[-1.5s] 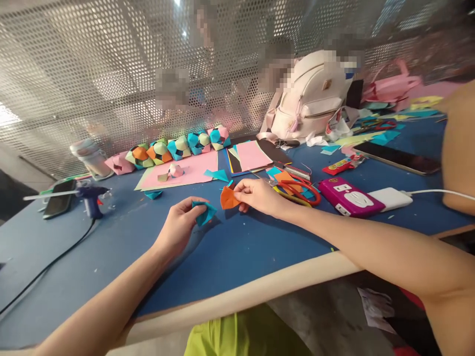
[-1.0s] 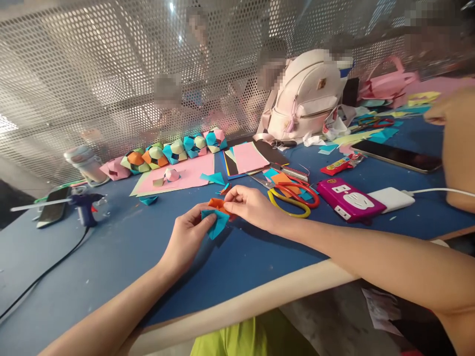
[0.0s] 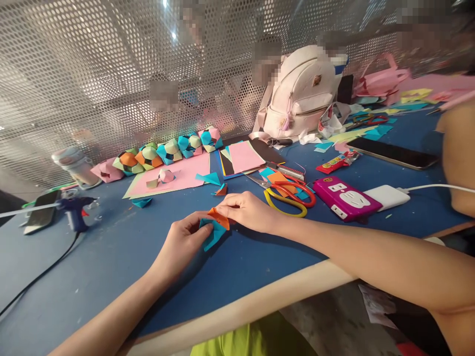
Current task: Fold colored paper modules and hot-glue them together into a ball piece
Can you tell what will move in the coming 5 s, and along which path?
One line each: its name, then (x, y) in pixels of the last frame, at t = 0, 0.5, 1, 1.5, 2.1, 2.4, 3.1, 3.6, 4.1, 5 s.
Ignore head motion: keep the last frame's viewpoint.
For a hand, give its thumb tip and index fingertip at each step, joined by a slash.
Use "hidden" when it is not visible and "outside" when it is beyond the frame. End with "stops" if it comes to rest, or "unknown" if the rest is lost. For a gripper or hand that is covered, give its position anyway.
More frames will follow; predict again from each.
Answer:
orange folded paper module: (220, 218) (227, 198) (223, 201) (225, 197) (222, 205) (224, 207) (224, 211) (223, 210) (223, 212) (225, 206)
blue folded paper module: (214, 233) (197, 209) hidden hidden hidden hidden hidden hidden hidden (187, 202)
left hand: (215, 224)/(222, 221) (194, 202)/(189, 193) (224, 189)/(223, 191) (223, 189)/(223, 188) (219, 196)/(222, 199) (220, 197)/(223, 200) (220, 200)/(222, 204) (217, 199)/(219, 201) (220, 201)/(221, 202) (220, 196)/(220, 205)
right hand: (217, 208)/(219, 220) (228, 184)/(235, 195) (224, 186)/(220, 197) (227, 185)/(226, 193) (224, 195)/(223, 200) (225, 197)/(226, 201) (224, 199)/(227, 204) (223, 198)/(224, 204) (227, 200)/(228, 207) (225, 195)/(223, 199)

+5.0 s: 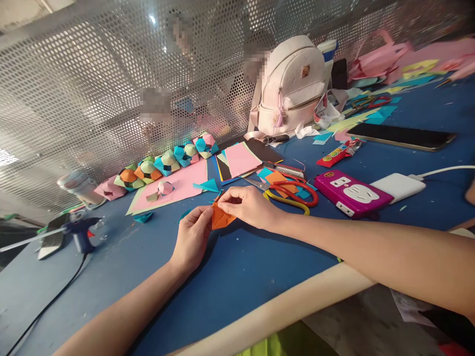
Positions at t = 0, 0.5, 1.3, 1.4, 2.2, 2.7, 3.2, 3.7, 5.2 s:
orange folded paper module: (221, 217) (223, 224) (218, 211) (212, 212) (212, 214) (210, 214) (215, 218) (214, 216) (221, 221)
right hand: (220, 205)/(219, 209) (221, 211)/(222, 215) (219, 211)/(220, 206) (216, 205)/(221, 207) (226, 211)/(225, 220) (222, 206)/(224, 212) (223, 209)/(225, 216) (223, 210)/(223, 213) (223, 208)/(222, 213)

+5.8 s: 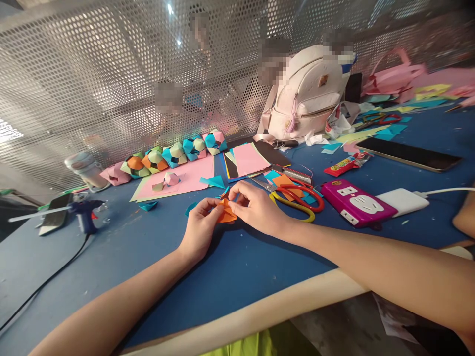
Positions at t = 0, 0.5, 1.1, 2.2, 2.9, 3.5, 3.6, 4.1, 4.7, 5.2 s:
orange folded paper module: (227, 213) (226, 209) (230, 216) (227, 220) (226, 216) (227, 218) (228, 219) (224, 211) (222, 211) (237, 179)
left hand: (226, 205)/(224, 208) (228, 206)/(224, 205) (227, 206)/(227, 211) (222, 205)/(221, 210) (219, 202)/(220, 209) (224, 204)/(224, 215) (225, 205)/(225, 215) (220, 202)/(220, 205) (227, 210)/(225, 210) (194, 180)/(196, 179)
right hand: (231, 204)/(231, 205) (230, 204)/(226, 205) (229, 210)/(232, 213) (228, 207)/(230, 206) (228, 206)/(231, 211) (230, 210)/(232, 213) (230, 210)/(232, 213) (232, 208)/(236, 213) (229, 210)/(233, 214) (243, 178)/(244, 182)

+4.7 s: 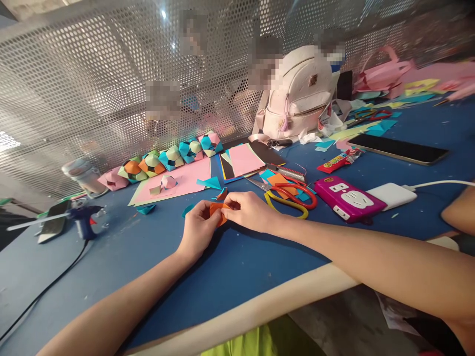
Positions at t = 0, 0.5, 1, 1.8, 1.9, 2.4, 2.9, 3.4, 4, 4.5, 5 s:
orange folded paper module: (217, 212) (232, 180) (229, 184) (226, 190) (226, 191) (221, 214) (219, 217) (219, 216) (214, 219) stops
blue folded paper module: (188, 210) (188, 210) (192, 217) (204, 206) (205, 209) (212, 212) (211, 212) (212, 213) (212, 214) hidden hidden
left hand: (223, 210)/(221, 211) (189, 182)/(191, 182) (194, 209)/(191, 210) (204, 206)/(203, 203) (205, 209)/(204, 206) (216, 212)/(220, 208) (211, 206)/(214, 210) (216, 215)/(217, 208) (213, 219)/(210, 215) stops
right hand: (225, 210)/(228, 214) (237, 179)/(239, 182) (235, 184)/(238, 187) (230, 190)/(233, 191) (228, 191)/(231, 192) (221, 209)/(221, 207) (224, 208)/(223, 210) (223, 206)/(225, 208) (218, 216)/(220, 218) (217, 217)/(221, 218) (218, 215)/(223, 220)

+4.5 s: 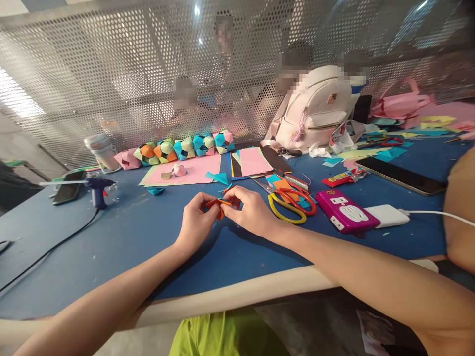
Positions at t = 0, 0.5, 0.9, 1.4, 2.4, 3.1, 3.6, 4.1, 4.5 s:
left hand: (217, 208)/(219, 207) (219, 209)/(216, 206) (226, 202)/(225, 199) (220, 207)/(216, 205) (226, 201)/(222, 201) (226, 202)/(225, 201) (223, 204)/(220, 207) (225, 208)/(222, 207) (217, 205)/(212, 205)
right hand: (224, 205)/(227, 207) (225, 204)/(228, 210) (230, 200)/(234, 207) (231, 199)/(235, 205) (232, 197)/(239, 202) (230, 201)/(231, 204) (227, 205)/(230, 207) (229, 206)/(233, 210) (227, 204)/(233, 210)

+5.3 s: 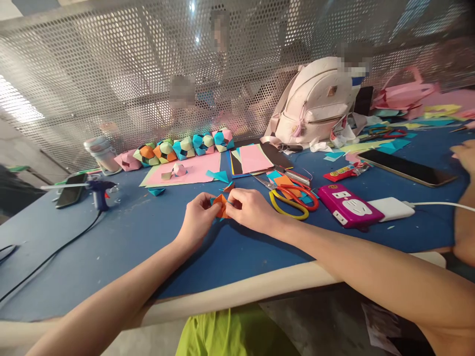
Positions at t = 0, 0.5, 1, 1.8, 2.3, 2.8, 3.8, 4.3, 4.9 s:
orange folded paper module: (220, 206) (225, 202) (218, 207) (70, 265) (68, 284) (98, 262) (156, 218) (164, 235) (157, 255)
blue folded paper module: (215, 212) (224, 210) (208, 203) (54, 265) hidden hidden (145, 214) (152, 229) hidden
blue hot glue gun: (99, 192) (99, 192) (99, 192) (99, 192) (96, 192) (95, 191) (176, 240) (189, 224) (179, 230)
left hand: (222, 205)/(220, 204) (226, 206)/(224, 204) (218, 209)/(217, 205) (82, 261)/(82, 256) (68, 276)/(69, 270) unknown
right hand: (229, 204)/(236, 209) (227, 205)/(233, 209) (225, 205)/(235, 212) (207, 218)/(217, 227) (86, 210)/(104, 198) (87, 199)/(98, 195) (164, 262)/(169, 255) (165, 238)/(177, 231) (172, 244)/(171, 236)

